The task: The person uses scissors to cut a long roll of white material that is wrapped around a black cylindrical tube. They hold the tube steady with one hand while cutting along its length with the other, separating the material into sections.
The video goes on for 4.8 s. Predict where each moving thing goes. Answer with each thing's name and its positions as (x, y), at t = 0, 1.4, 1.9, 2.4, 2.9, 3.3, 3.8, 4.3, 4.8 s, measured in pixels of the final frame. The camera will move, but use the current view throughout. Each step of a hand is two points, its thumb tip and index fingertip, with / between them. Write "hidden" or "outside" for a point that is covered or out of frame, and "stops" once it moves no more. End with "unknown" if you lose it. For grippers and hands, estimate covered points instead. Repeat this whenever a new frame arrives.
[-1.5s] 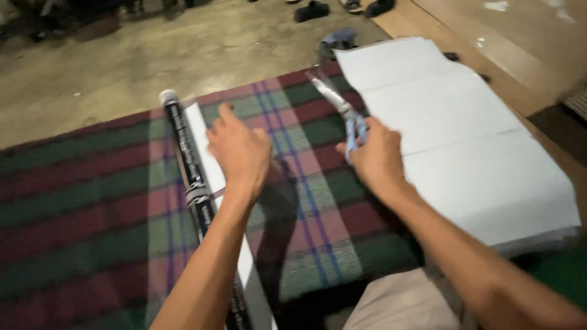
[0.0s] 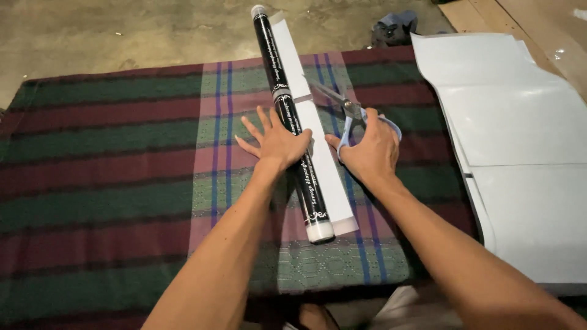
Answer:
black printed roll with white backing: (288, 112) (234, 122) (273, 112) (250, 114) (238, 119) (246, 118) (251, 105) (229, 84) (229, 94)
blue-handled scissors: (350, 109) (322, 116) (374, 106) (385, 99) (385, 101) (384, 117) (382, 106) (302, 183) (303, 201)
white two-panel sheet with clear border: (310, 99) (273, 106) (316, 93) (319, 90) (317, 93) (315, 95) (311, 88) (278, 63) (275, 69)
left hand: (308, 133)/(271, 112) (252, 159)/(226, 128) (293, 146)/(264, 111) (270, 144)/(238, 111) (266, 162)/(230, 125) (285, 183)/(263, 151) (278, 173)/(273, 141) (263, 126)/(251, 106) (271, 153)/(268, 146)
right hand: (328, 142)/(364, 116) (318, 158)/(331, 143) (365, 146)/(379, 132) (378, 139)/(394, 125) (380, 142)/(396, 125) (377, 152)/(397, 137) (372, 145)/(395, 128) (286, 198)/(297, 220) (286, 218)/(308, 239)

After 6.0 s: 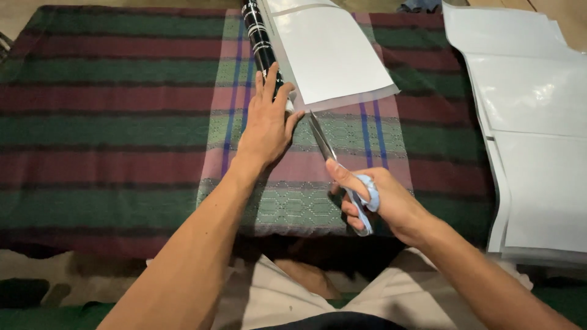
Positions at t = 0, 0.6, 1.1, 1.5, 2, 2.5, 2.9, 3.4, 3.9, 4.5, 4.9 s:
black printed roll with white backing: (256, 27) (253, 31) (256, 34) (257, 35) (256, 40) (255, 41) (253, 41) (252, 39) (253, 45) (256, 60) (255, 67)
blue-handled scissors: (330, 158) (315, 141) (311, 134) (310, 133) (304, 117) (298, 103) (295, 96) (294, 93) (292, 101) stops
white two-panel sheet with clear border: (305, 9) (301, 18) (309, 25) (313, 30) (314, 34) (312, 36) (309, 33) (305, 29) (307, 24) (312, 33) (312, 39)
left hand: (303, 111)/(294, 90) (298, 111)/(294, 89) (298, 114)/(293, 89) (297, 112)/(293, 88) (295, 110)/(293, 96) (288, 113)/(292, 92) (286, 116)/(289, 89) (285, 116)/(288, 93) (287, 136)/(287, 106) (286, 155)/(288, 124) (281, 164)/(285, 131)
right hand: (328, 164)/(333, 196) (303, 148)/(332, 175) (297, 141)/(328, 165) (295, 139)/(325, 163) (288, 123)/(310, 148) (282, 103)/(307, 127) (278, 93)/(299, 116) (276, 89)/(296, 113) (276, 100)/(293, 131) (274, 110)/(287, 137) (272, 107)/(284, 134)

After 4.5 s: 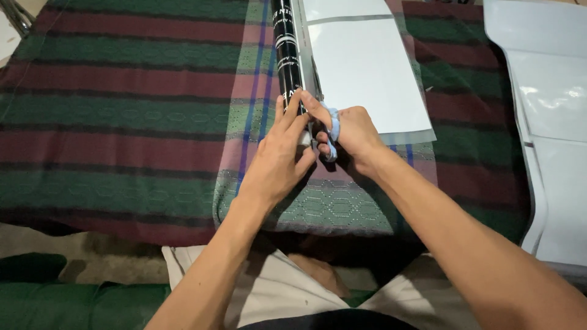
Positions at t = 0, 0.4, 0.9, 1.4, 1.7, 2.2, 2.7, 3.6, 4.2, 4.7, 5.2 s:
black printed roll with white backing: (286, 48) (285, 55) (285, 67) (289, 74) (286, 72) (288, 69) (288, 76) (289, 66) (288, 72) (291, 79) (292, 88)
blue-handled scissors: (320, 95) (318, 93) (315, 87) (318, 80) (317, 82) (316, 78) (316, 70) (317, 64) (315, 53) (315, 44) (319, 46)
white two-panel sheet with clear border: (351, 20) (351, 26) (351, 35) (354, 42) (355, 41) (356, 41) (358, 44) (363, 43) (365, 49) (369, 53) (372, 56)
left hand: (311, 151)/(314, 118) (305, 160)/(312, 126) (303, 171)/(314, 130) (306, 184)/(312, 150) (298, 77)/(296, 59) (296, 64)/(300, 33) (295, 67)/(292, 30) (302, 70)/(294, 35) (300, 80)/(295, 41) (304, 86)/(296, 46) (295, 49)/(294, 29)
right hand: (300, 103)/(311, 132) (299, 99)/(309, 128) (295, 83)/(309, 121) (298, 72)/(310, 107) (297, 76)/(313, 104) (296, 74)/(311, 104) (296, 67)/(315, 99) (299, 66)/(308, 96) (299, 58)/(305, 87) (297, 45)/(308, 75) (298, 46)/(306, 77)

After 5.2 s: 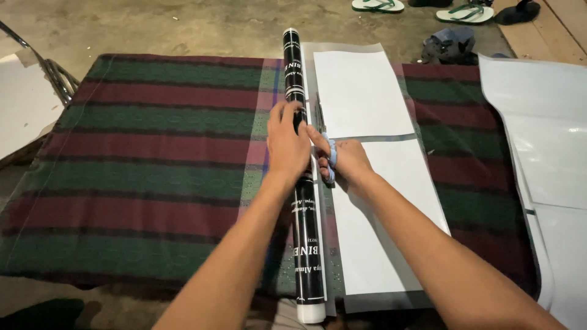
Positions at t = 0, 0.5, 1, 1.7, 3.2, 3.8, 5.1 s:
black printed roll with white backing: (300, 158) (300, 167) (301, 173) (300, 174) (299, 173) (299, 169) (314, 163)
blue-handled scissors: (324, 130) (325, 130) (323, 132) (318, 113) (311, 80) (311, 71) (428, 132)
white two-panel sheet with clear border: (372, 139) (375, 147) (374, 151) (368, 151) (368, 151) (368, 151) (397, 152)
left hand: (303, 124)/(301, 107) (308, 129)/(300, 100) (304, 134)/(297, 103) (305, 134)/(298, 106) (303, 137)/(296, 108) (303, 137)/(298, 109) (346, 169)/(339, 125)
right hand: (305, 131)/(313, 155) (309, 135)/(315, 155) (309, 143)/(315, 159) (302, 119)/(313, 140) (293, 75)/(308, 102) (293, 65)/(309, 94) (422, 174)/(443, 160)

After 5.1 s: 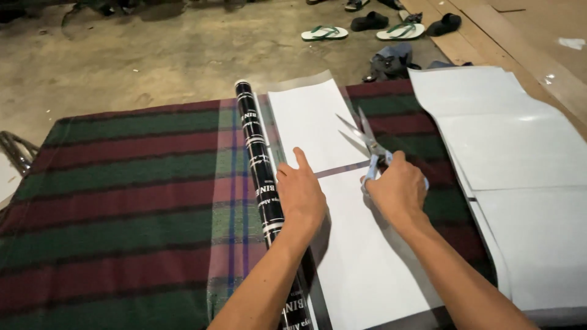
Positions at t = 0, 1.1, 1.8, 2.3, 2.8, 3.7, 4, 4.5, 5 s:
black printed roll with white backing: (270, 204) (270, 204) (270, 204) (273, 205) (272, 192) (273, 118) (271, 96) (272, 106) (270, 110)
blue-handled scissors: (373, 146) (511, 121) (563, 137) (352, 162) (314, 199) (325, 172) (332, 186) (331, 215) (322, 214)
white two-panel sheet with clear border: (347, 169) (449, 143) (517, 147) stops
left hand: (308, 191)/(294, 152) (423, 140)/(411, 109) (457, 134)/(449, 115) (283, 181)/(276, 163) (292, 215)/(265, 180) (304, 181)/(274, 156) (298, 152)/(276, 134) (293, 154)/(281, 139) (287, 158)/(282, 142)
right hand: (375, 184)/(391, 168) (503, 168)/(524, 147) (560, 177)/(581, 163) (366, 201)/(369, 180) (307, 236)/(320, 221) (324, 214)/(329, 197) (319, 216)/(330, 215) (331, 241)/(330, 256) (324, 243)/(318, 252)

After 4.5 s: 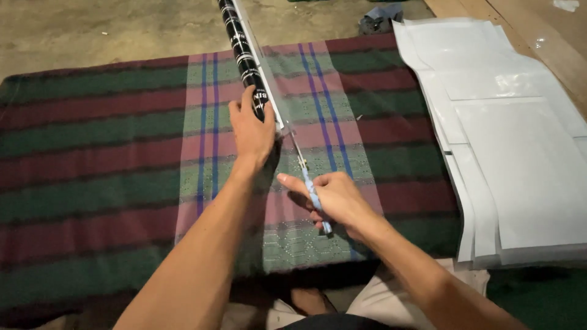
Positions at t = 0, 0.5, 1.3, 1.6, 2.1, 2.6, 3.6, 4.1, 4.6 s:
black printed roll with white backing: (240, 48) (239, 52) (240, 55) (240, 56) (239, 58) (239, 56) (240, 61) (250, 80) (249, 81)
blue-handled scissors: (303, 163) (294, 162) (294, 161) (291, 152) (289, 149) (285, 138) (282, 129) (288, 148) (287, 148)
left hand: (267, 105)/(254, 89) (260, 109)/(255, 93) (263, 110)/(256, 93) (263, 110)/(257, 93) (263, 111)/(256, 93) (263, 111)/(256, 93) (273, 118)/(257, 92) (282, 148)/(266, 118) (282, 147)/(266, 119)
right hand: (303, 190)/(301, 204) (295, 192)/(289, 201) (284, 182)/(288, 194) (283, 174)/(287, 186) (277, 170)/(289, 184) (281, 160)/(284, 171) (268, 139)/(281, 158) (275, 159)/(286, 179) (271, 155)/(286, 178)

